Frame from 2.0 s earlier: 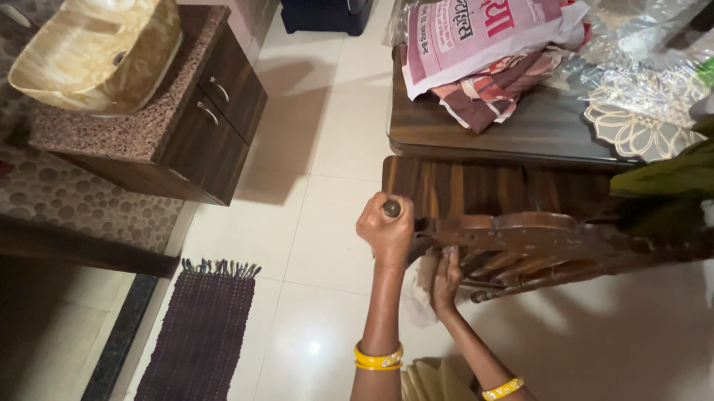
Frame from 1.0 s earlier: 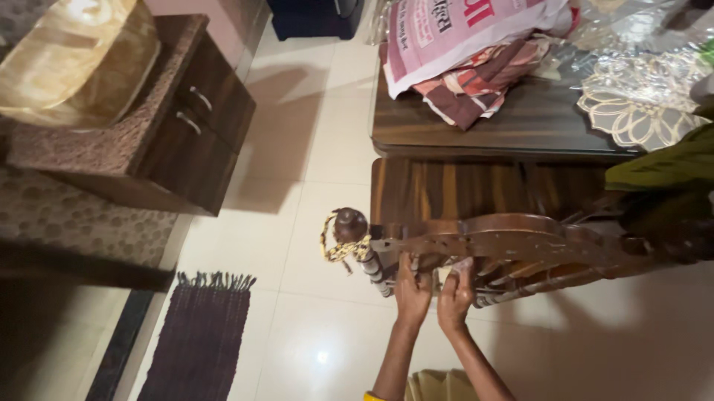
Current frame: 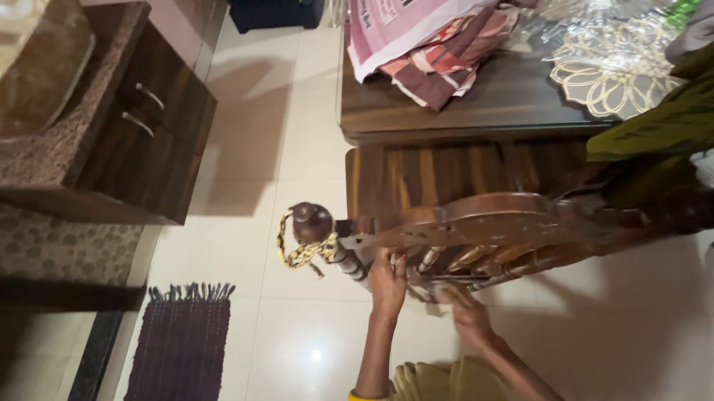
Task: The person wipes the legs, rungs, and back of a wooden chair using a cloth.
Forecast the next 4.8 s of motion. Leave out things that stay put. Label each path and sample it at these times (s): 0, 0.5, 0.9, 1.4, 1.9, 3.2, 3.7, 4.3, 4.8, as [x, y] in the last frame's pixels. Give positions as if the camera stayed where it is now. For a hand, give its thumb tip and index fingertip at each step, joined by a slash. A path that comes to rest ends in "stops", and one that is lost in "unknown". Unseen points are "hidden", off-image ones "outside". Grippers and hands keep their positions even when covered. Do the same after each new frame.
cream and pink patterned cloth: [437, 299] [489, 266] [452, 289] [485, 282] [482, 302] [455, 312] [481, 282] [476, 320] [480, 324]
left hand: [401, 256]/[395, 247] [401, 258]/[397, 249] [414, 268]/[394, 252] [437, 264]/[429, 259] [430, 269]/[416, 262] [415, 284]/[402, 277] [460, 325]/[459, 326] [453, 307]/[455, 304] [447, 301]/[447, 300]
right hand: [461, 311]/[444, 291] [476, 256]/[497, 237] [459, 267]/[477, 248] [498, 253]/[505, 243] [498, 268]/[507, 261] [475, 285]/[479, 275] [498, 280]/[495, 270] [495, 299]/[492, 286] [512, 306]/[503, 301]

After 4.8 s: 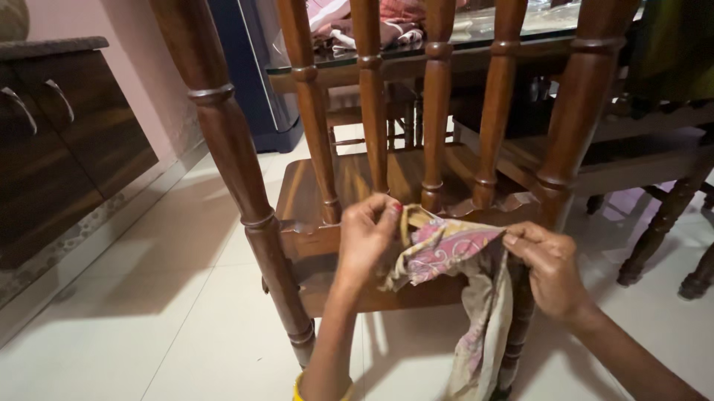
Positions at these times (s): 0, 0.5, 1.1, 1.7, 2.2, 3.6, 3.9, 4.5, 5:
cream and pink patterned cloth: [469, 278] [507, 268] [497, 283] [441, 268] [473, 146] [453, 231] [510, 107] [490, 209] [474, 251]
left hand: [397, 205]/[399, 214] [390, 227]/[390, 223] [426, 251]/[438, 239] [448, 223]/[465, 199] [368, 173]/[332, 127] [368, 188]/[314, 146] [373, 185]/[318, 144] [367, 188]/[311, 148] [368, 186]/[311, 141]
right hand: [515, 239]/[499, 239] [567, 199]/[556, 199] [533, 232]/[525, 224] [433, 288]/[441, 248] [494, 30]/outside [460, 145]/[461, 164] outside [488, 78]/[485, 71] [481, 176]/[481, 197]

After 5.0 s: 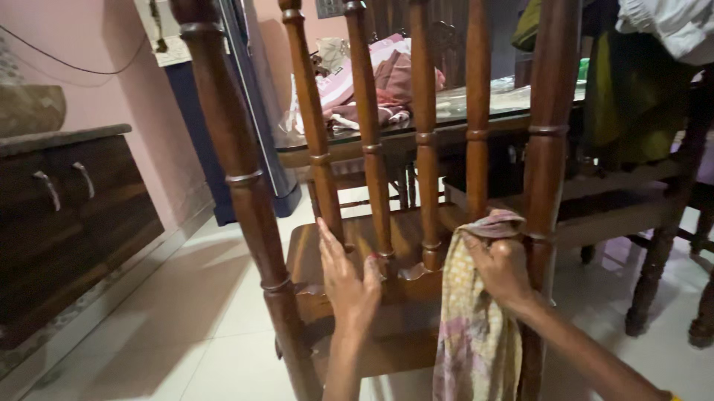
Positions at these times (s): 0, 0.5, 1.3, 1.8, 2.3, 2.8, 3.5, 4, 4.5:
cream and pink patterned cloth: [474, 312] [468, 279] [464, 297] [418, 226] [413, 291] [431, 340] [403, 300] [414, 320] [379, 261]
left hand: [371, 257]/[319, 222] [476, 303]/[451, 253] [442, 268]/[428, 218] [387, 250]/[329, 220] [376, 254]/[329, 220] [346, 254]/[330, 219] [335, 259]/[331, 219] [330, 271]/[335, 229] [330, 263]/[340, 226]
right hand: [470, 240]/[473, 259] [450, 290]/[452, 256] [473, 228]/[458, 195] outside [371, 140]/[370, 106] [381, 273]/[366, 253] [366, 182]/[363, 179] [357, 192]/[353, 184] [323, 80]/[301, 49]

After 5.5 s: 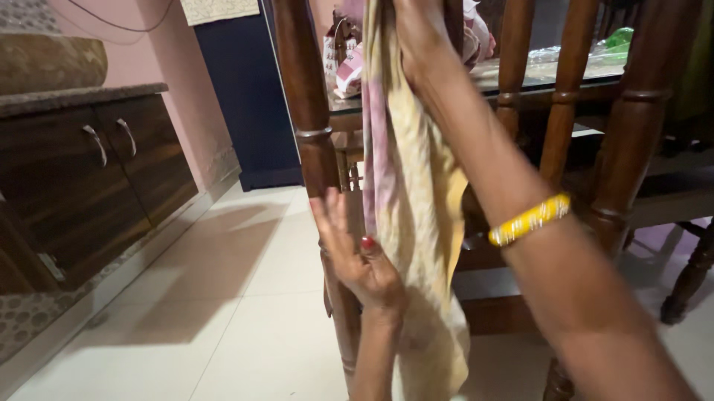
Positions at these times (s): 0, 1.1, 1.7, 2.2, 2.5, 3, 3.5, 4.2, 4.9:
cream and pink patterned cloth: [413, 212] [404, 344] [400, 356] [387, 352] [397, 353] [399, 353] [425, 351] [424, 351] [492, 350]
left hand: [365, 240]/[342, 198] [315, 221]/[320, 217] [310, 226]/[324, 224] [308, 225]/[323, 222] [309, 224]/[325, 224] [305, 226]/[318, 220] [307, 225]/[322, 223] [307, 226]/[323, 233] [311, 228]/[326, 231]
right hand: outside [399, 251]/[399, 229] [364, 278]/[364, 269] [359, 278]/[355, 260] [363, 277]/[359, 264] [390, 283]/[380, 278] [408, 279]/[411, 256] [428, 267]/[422, 266] [455, 263]/[462, 239]

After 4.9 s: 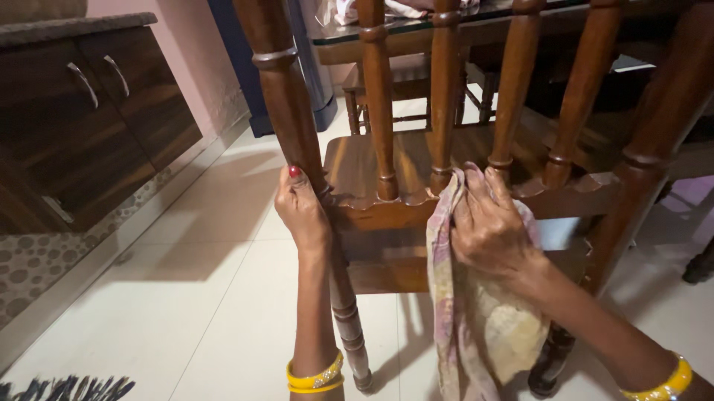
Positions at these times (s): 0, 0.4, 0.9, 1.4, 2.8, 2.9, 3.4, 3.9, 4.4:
cream and pink patterned cloth: [482, 301] [466, 293] [520, 316] [524, 294] [560, 317] [564, 328] [647, 325] [601, 281] [606, 291]
left hand: [293, 168]/[314, 173] [291, 168]/[314, 169] [289, 170]/[310, 170] [290, 170]/[313, 174] [407, 192]/[363, 138] [404, 191]/[355, 140] [404, 191]/[356, 139] [403, 189]/[356, 140] [411, 199]/[359, 146]
right hand: [452, 211]/[461, 185] [464, 204]/[460, 188] [546, 212]/[552, 199] [512, 210]/[516, 180] [581, 216]/[576, 201] [597, 226]/[585, 206] [646, 179]/[650, 161] [600, 176]/[617, 171] [627, 191]/[657, 170]

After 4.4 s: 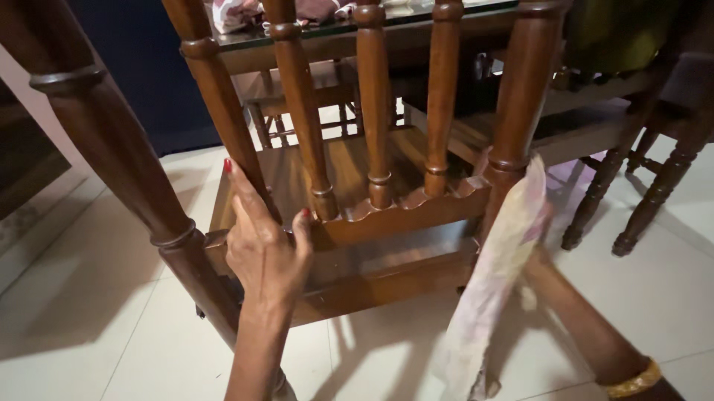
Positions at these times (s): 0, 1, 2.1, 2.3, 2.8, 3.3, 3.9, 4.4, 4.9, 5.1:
cream and pink patterned cloth: [496, 278] [480, 308] [325, 372] [353, 335] [444, 319] [313, 321] [318, 341] [348, 359] [367, 356] [357, 348]
left hand: [302, 215]/[225, 166] [303, 220]/[226, 167] [301, 210]/[228, 162] [291, 218]/[225, 164] [147, 235]/[135, 199] [127, 243]/[147, 193] [143, 227]/[174, 221] [143, 249]/[202, 234] [143, 254]/[208, 240] [148, 250]/[208, 248]
right hand: [503, 185]/[523, 164] [490, 245]/[498, 226] [283, 324]/[286, 318] [367, 279]/[371, 272] [410, 246]/[411, 245] [294, 256]/[300, 254] [261, 289]/[273, 290] [343, 300]/[327, 293] [371, 314]/[356, 285] [362, 316]/[338, 294]

